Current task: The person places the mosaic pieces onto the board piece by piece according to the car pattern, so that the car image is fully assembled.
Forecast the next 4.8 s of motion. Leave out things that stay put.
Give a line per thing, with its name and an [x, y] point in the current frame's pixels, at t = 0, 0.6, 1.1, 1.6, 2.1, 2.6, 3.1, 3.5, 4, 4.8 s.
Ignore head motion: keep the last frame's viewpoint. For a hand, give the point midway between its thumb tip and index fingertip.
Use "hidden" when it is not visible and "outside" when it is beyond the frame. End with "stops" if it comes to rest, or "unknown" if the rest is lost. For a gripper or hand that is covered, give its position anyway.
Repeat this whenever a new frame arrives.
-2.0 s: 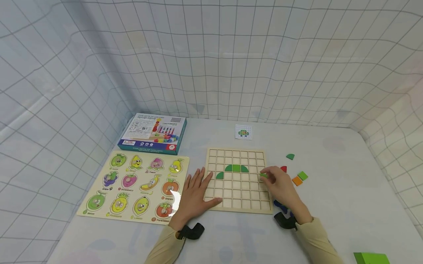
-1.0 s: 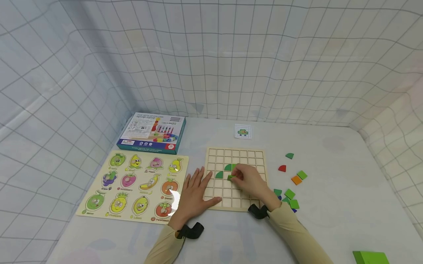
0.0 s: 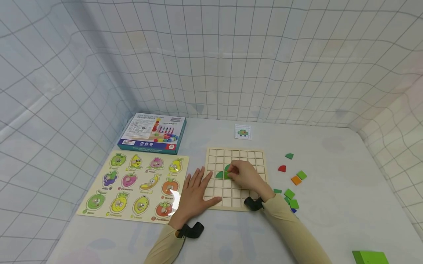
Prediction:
right hand: [221, 175] [224, 175] [237, 179] [268, 175] [282, 180] [286, 183] stops

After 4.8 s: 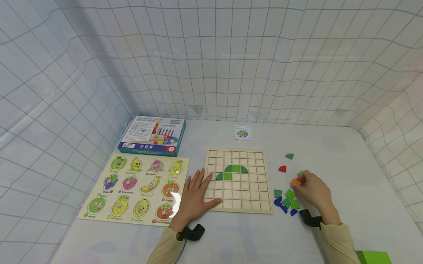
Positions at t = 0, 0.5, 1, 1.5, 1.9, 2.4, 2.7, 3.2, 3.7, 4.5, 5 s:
orange square tile: [296, 182] [295, 181] [293, 180] [288, 176] [271, 175] [253, 175] [243, 175] [236, 175] stops
right hand: [288, 185] [287, 184] [285, 182] [277, 177] [263, 176] [246, 178] [238, 176] [231, 174] [231, 175] [242, 175] [267, 168]

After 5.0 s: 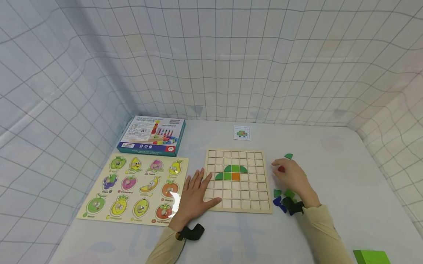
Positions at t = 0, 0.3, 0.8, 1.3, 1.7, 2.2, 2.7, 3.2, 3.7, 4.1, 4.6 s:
red quarter-circle tile: [282, 169] [282, 168] [282, 170] [284, 172] [285, 174] [285, 175] [262, 177] [246, 177] stops
right hand: [266, 168] [273, 168] [274, 171] [274, 174] [276, 176] [276, 176] [253, 179] [239, 179] [237, 177] [239, 178] [240, 180]

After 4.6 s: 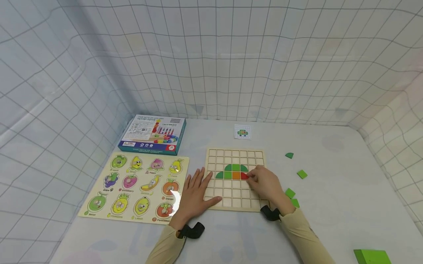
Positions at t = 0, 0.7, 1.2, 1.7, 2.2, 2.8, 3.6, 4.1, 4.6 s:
right hand: [241, 179] [272, 175] [272, 189] [269, 194] [269, 191] [270, 191] [273, 188] stops

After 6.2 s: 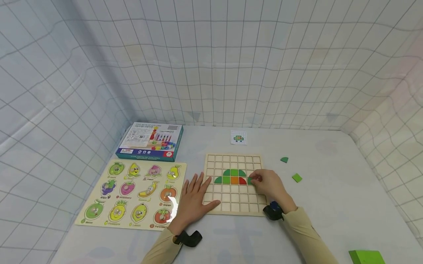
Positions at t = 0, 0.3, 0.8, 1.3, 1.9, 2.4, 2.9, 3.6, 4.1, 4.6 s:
right hand: [244, 180] [243, 181] [243, 183] [243, 183] [248, 182] [271, 170] [279, 161] [276, 162] [276, 166] [276, 167]

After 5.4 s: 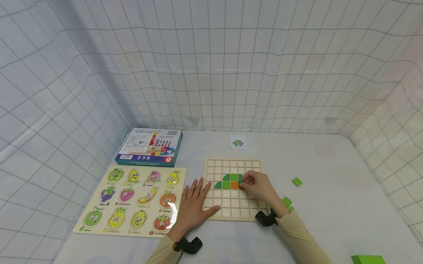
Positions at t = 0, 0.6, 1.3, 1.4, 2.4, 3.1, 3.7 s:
dark green quarter-circle tile: [242, 182] [220, 189] stops
right hand: [235, 183] [212, 191] [211, 193] [211, 193] [213, 193] stops

